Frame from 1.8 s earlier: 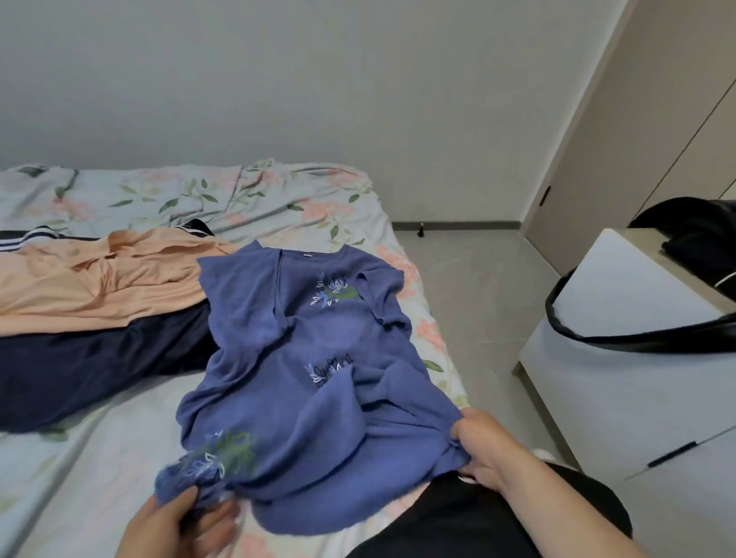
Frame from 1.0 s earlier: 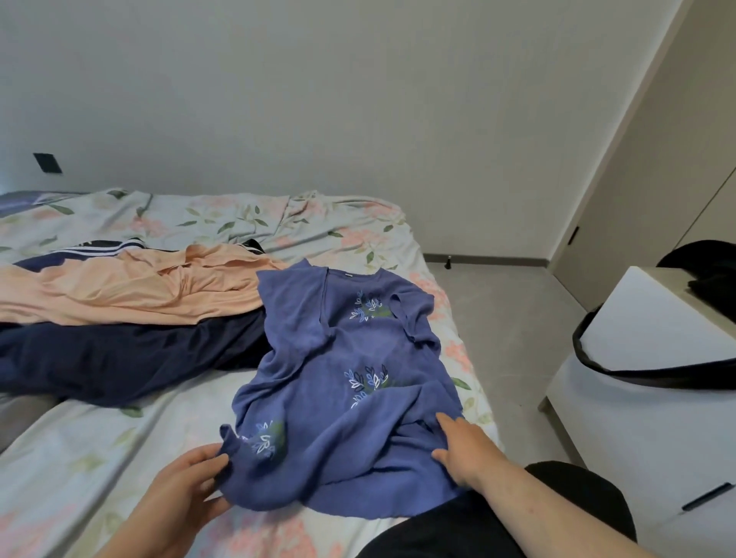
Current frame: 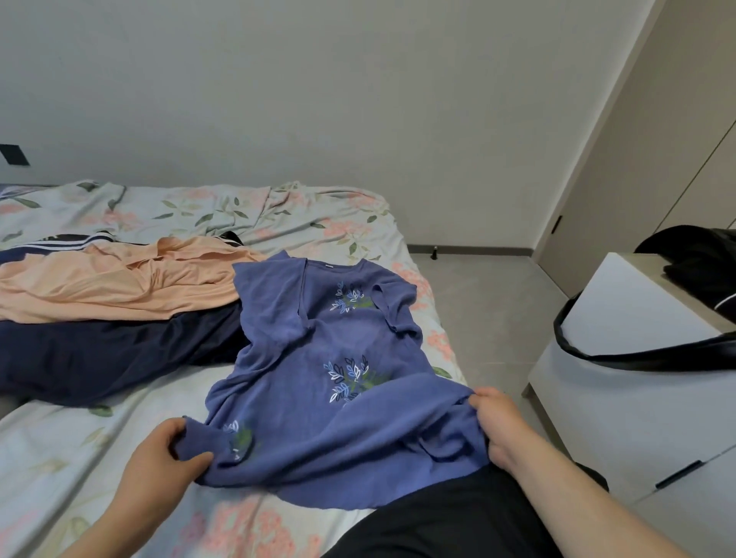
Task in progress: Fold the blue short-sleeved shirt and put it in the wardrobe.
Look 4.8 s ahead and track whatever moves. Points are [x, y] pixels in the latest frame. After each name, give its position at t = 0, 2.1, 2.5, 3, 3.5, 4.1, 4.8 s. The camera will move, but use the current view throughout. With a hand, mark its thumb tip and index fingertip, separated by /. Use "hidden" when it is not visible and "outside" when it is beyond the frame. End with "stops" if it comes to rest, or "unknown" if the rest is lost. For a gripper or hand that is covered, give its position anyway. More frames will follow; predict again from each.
blue short-sleeved shirt: [333, 385] [322, 418] [325, 411] [311, 445] [321, 448] [317, 387] [316, 383]
left hand: [207, 466]/[200, 442] [66, 503]/[52, 493] [96, 467]/[100, 457] [111, 441]/[82, 475] [125, 465]/[143, 437] [181, 328]/[191, 331] [262, 422]/[272, 422]
right hand: [470, 403]/[459, 399] [586, 453]/[595, 438] [588, 416]/[568, 404] [607, 446]/[603, 456] [574, 428]/[573, 436] [462, 309]/[453, 301] [421, 432]/[425, 420]

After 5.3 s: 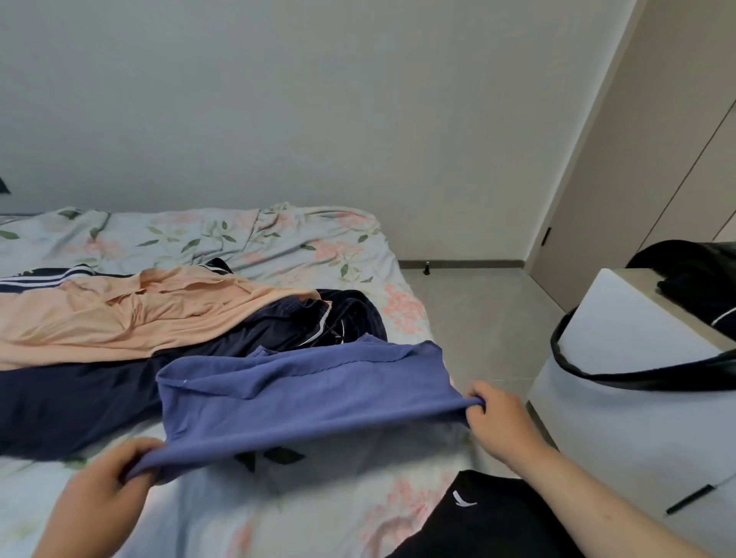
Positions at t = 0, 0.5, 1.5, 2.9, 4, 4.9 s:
blue short-sleeved shirt: [308, 400] [297, 420] [299, 424] [218, 457] [224, 529] [227, 449]
left hand: [156, 472]/[167, 465] [93, 307]/[93, 297] [374, 377]/[376, 379] [135, 449]/[120, 466] [128, 546]/[148, 523] [218, 491]/[249, 474]
right hand: [478, 409]/[476, 414] [508, 288]/[496, 279] [438, 414]/[449, 417] [296, 453]/[292, 452] [335, 517]/[311, 512] [289, 460]/[277, 468]

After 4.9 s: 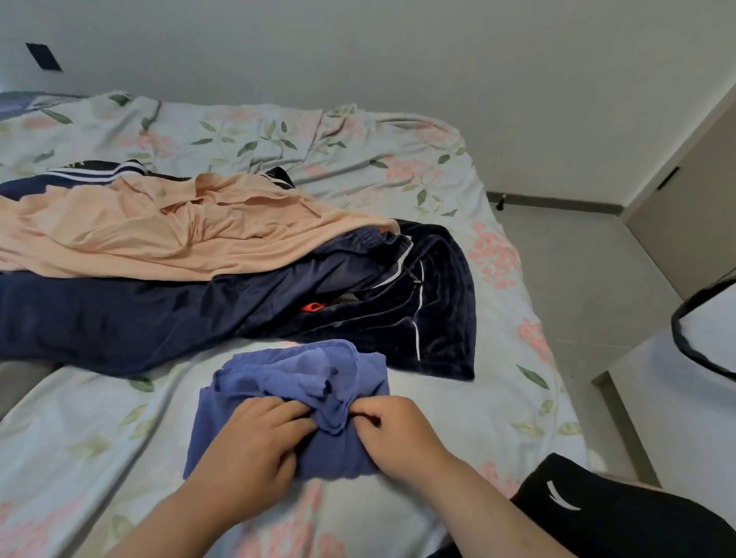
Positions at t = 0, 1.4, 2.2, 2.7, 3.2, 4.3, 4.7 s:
blue short-sleeved shirt: [297, 400] [324, 447] outside outside hidden hidden hidden
left hand: [289, 448]/[320, 432] [281, 414]/[290, 424] outside outside unknown
right hand: [363, 421]/[349, 426] [371, 418]/[365, 423] outside unknown

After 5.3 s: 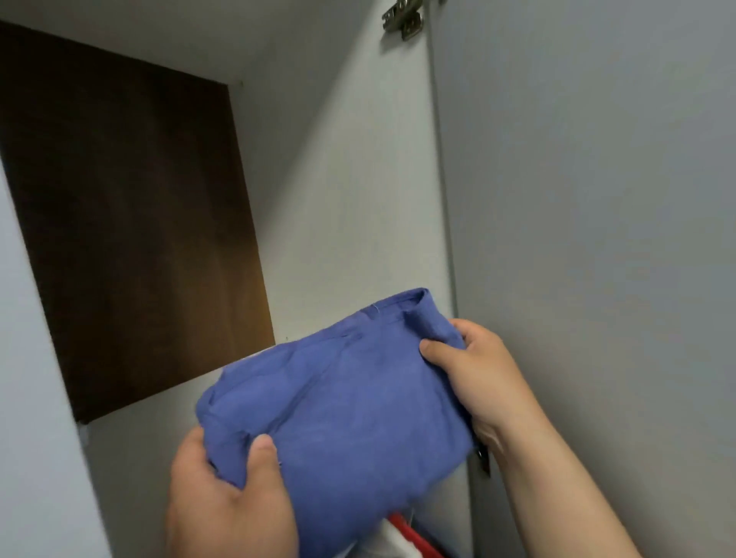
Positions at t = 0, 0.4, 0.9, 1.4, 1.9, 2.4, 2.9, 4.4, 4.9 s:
blue short-sleeved shirt: [343, 416] [340, 423] [305, 406] [268, 388] [250, 371] [235, 364] [241, 355] [240, 372] [240, 372]
left hand: [287, 419]/[245, 402] [355, 446]/[297, 413] [329, 407]/[266, 415] [284, 390]/[231, 396] [258, 374]/[212, 377] [244, 371]/[200, 377] [255, 368]/[217, 362] outside unknown
right hand: [420, 353]/[416, 350] [384, 413]/[387, 385] [342, 394]/[347, 393] [306, 379]/[314, 371] [281, 365]/[289, 357] [274, 352]/[277, 347] [284, 349]/[290, 343] outside/[410, 549] outside

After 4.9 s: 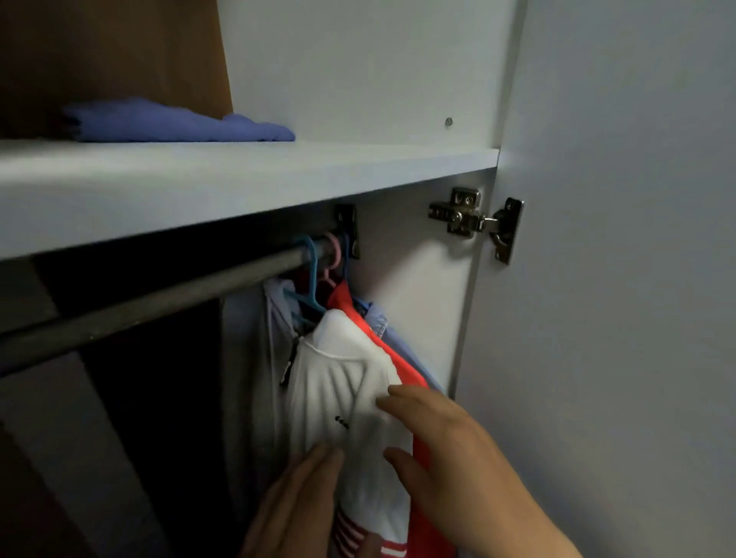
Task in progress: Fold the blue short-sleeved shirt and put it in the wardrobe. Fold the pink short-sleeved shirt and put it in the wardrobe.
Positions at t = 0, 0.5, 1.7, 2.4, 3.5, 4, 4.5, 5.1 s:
right hand: [392, 474]/[376, 411] outside unknown

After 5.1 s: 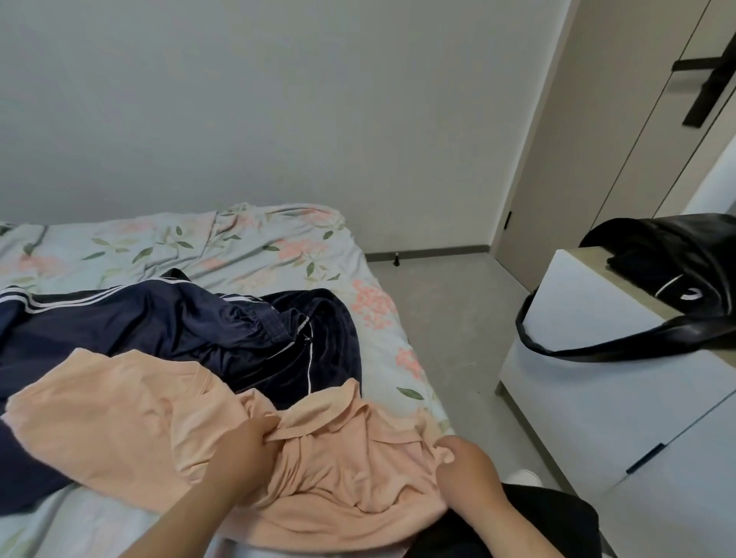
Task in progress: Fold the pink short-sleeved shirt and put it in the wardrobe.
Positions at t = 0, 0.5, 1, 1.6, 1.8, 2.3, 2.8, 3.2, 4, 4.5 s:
pink short-sleeved shirt: [236, 446] [249, 448] [238, 441] [251, 436] [256, 443] [290, 446] [304, 448] [320, 446] [332, 449] [341, 455]
left hand: [279, 435]/[293, 426] [237, 356]/[253, 344] [364, 410]/[377, 394] [332, 511]/[353, 503] [349, 535]/[357, 523] [280, 505]/[274, 495] [302, 471]/[318, 435] [341, 435]/[350, 404] [320, 474]/[313, 465] [321, 500]/[306, 475]
right hand: [448, 465]/[430, 448] [467, 452]/[456, 443] [422, 436]/[430, 429] [361, 471]/[345, 426] [374, 488]/[348, 484] [490, 443]/[480, 426] [392, 482]/[384, 483] [368, 488]/[370, 467] [421, 423]/[402, 434] [456, 413]/[445, 409]

